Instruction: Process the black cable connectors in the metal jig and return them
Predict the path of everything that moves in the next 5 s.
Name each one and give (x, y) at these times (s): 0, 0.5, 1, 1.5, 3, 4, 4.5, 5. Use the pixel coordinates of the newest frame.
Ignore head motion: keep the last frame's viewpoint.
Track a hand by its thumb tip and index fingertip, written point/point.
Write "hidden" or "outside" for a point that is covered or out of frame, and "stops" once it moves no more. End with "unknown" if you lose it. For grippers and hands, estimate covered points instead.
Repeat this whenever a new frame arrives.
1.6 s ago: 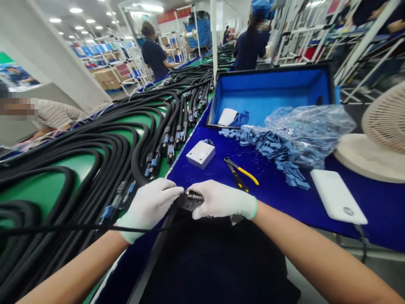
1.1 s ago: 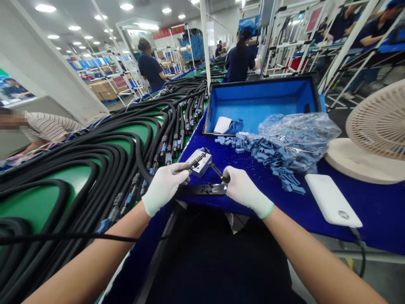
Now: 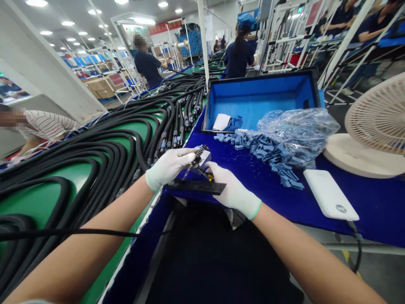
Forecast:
black corrugated cable with connector: (142, 160) (142, 164) (143, 164) (141, 175) (170, 106) (123, 158) (123, 173) hidden
black corrugated cable with connector: hidden hidden hidden hidden hidden hidden (65, 221) (38, 157)
yellow-handled cutting pliers: (206, 175) (207, 173) (238, 180) stops
small blue plastic clip: hidden hidden hidden hidden (204, 150) (116, 191) (120, 218) hidden
left hand: (196, 156)/(200, 152) (203, 156)/(204, 152) (203, 174)/(210, 167) (204, 184)/(206, 150) (188, 131)/(186, 133) (125, 172)/(127, 170) (70, 238)/(66, 232) unknown
right hand: (209, 183)/(205, 177) (214, 181)/(213, 182) (211, 185)/(210, 171) (210, 191)/(210, 174) (206, 154)/(202, 152) (187, 156)/(188, 156) (166, 179)/(163, 175) (138, 223)/(131, 211)

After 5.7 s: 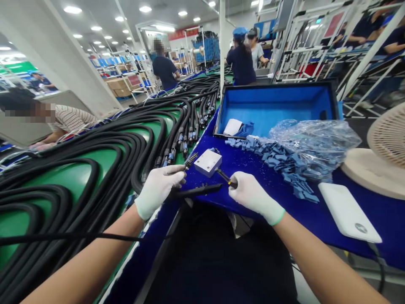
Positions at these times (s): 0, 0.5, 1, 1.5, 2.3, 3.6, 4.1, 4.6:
black corrugated cable with connector: (137, 177) (141, 174) (144, 173) (144, 177) (147, 184) hidden hidden (177, 102)
yellow-handled cutting pliers: (228, 180) (205, 176) (211, 176) (212, 178) (243, 177) stops
small blue plastic clip: hidden hidden hidden hidden hidden hidden (241, 136) (236, 155)
left hand: (185, 173)/(186, 168) (193, 171)/(194, 168) (201, 162)/(205, 158) (206, 161)/(206, 157) (209, 184)/(215, 178) unknown
right hand: (234, 188)/(234, 188) (212, 190)/(203, 189) (214, 185)/(211, 184) (220, 185)/(216, 185) (218, 194)/(214, 167) unknown

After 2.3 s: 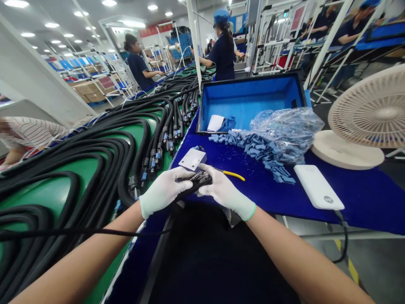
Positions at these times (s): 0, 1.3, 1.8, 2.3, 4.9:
black corrugated cable with connector: (125, 194) hidden hidden (150, 104) hidden
small blue plastic clip: hidden hidden (222, 132) (219, 151) hidden

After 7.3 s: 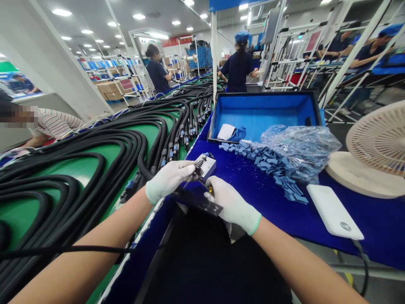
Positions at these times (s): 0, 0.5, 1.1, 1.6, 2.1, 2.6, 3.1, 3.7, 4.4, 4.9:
black corrugated cable with connector: (142, 169) (147, 168) (155, 166) (152, 177) (159, 169) (167, 115) (178, 117) (184, 118) (117, 195) (114, 208)
yellow-handled cutting pliers: (208, 188) (209, 184) (235, 186) stops
small blue plastic clip: hidden hidden hidden hidden hidden hidden (232, 153) (192, 153) (80, 248) (77, 291)
left hand: (196, 168)/(201, 166) (202, 167)/(202, 161) (210, 182)/(217, 177) (211, 193)/(219, 172) (180, 167)/(188, 173) (190, 135)/(188, 132) (196, 136)/(195, 136) (196, 140)/(195, 141) (106, 212)/(110, 209) (43, 231)/(57, 225)
right hand: (209, 193)/(206, 188) (211, 188)/(210, 186) (214, 190)/(218, 178) (214, 201)/(215, 185) (208, 206)/(202, 187) (235, 150)/(235, 150) (233, 157)/(233, 155) (193, 158)/(198, 160) (196, 166)/(197, 165) (160, 199)/(157, 192)

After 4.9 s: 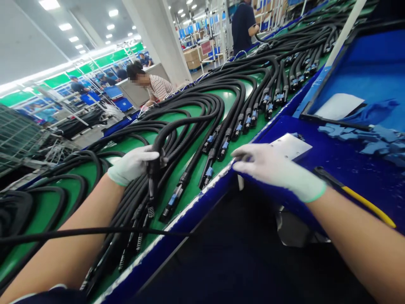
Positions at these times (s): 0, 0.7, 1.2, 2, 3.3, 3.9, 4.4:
black corrugated cable with connector: (157, 145) (225, 149) (235, 137) (240, 135) (250, 141) (248, 144) (283, 86)
yellow-handled cutting pliers: (351, 196) (351, 196) (309, 167) (305, 170) (347, 194) stops
left hand: (160, 155)/(165, 154) (255, 175)/(258, 165) (287, 151)/(286, 147) (316, 144)/(307, 138) (312, 178)/(323, 176) (316, 181)/(316, 157) (278, 117)/(272, 119)
right hand: (236, 164)/(232, 156) (309, 202)/(312, 196) (333, 195)/(314, 184) (312, 183)/(307, 179) (319, 193)/(328, 170) (331, 193)/(342, 174) (382, 143)/(372, 143)

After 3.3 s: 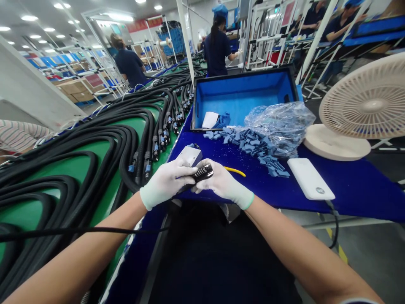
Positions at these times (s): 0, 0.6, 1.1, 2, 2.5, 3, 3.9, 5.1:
black corrugated cable with connector: (127, 180) (130, 182) (123, 137) (156, 108) (154, 108) (119, 117) (101, 201) hidden
black corrugated cable with connector: hidden hidden hidden hidden hidden hidden outside (121, 172)
yellow-handled cutting pliers: (232, 171) (232, 171) (232, 171) (232, 171) (232, 171) (232, 171) (232, 171) (194, 176)
small blue plastic clip: hidden hidden hidden (212, 145) (171, 147) (139, 159) (91, 255) hidden
left hand: (195, 179)/(200, 175) (199, 179)/(195, 163) (153, 149)/(152, 151) (178, 130)/(175, 132) (176, 133)/(176, 130) (140, 136)/(140, 131) outside/(1, 231) (171, 170)/(176, 165)
right hand: (199, 188)/(199, 170) (203, 185)/(205, 169) (225, 140)/(224, 141) (213, 147)/(214, 146) (176, 151)/(178, 152) (174, 155)/(179, 156) (144, 201)/(137, 188) (202, 186)/(191, 186)

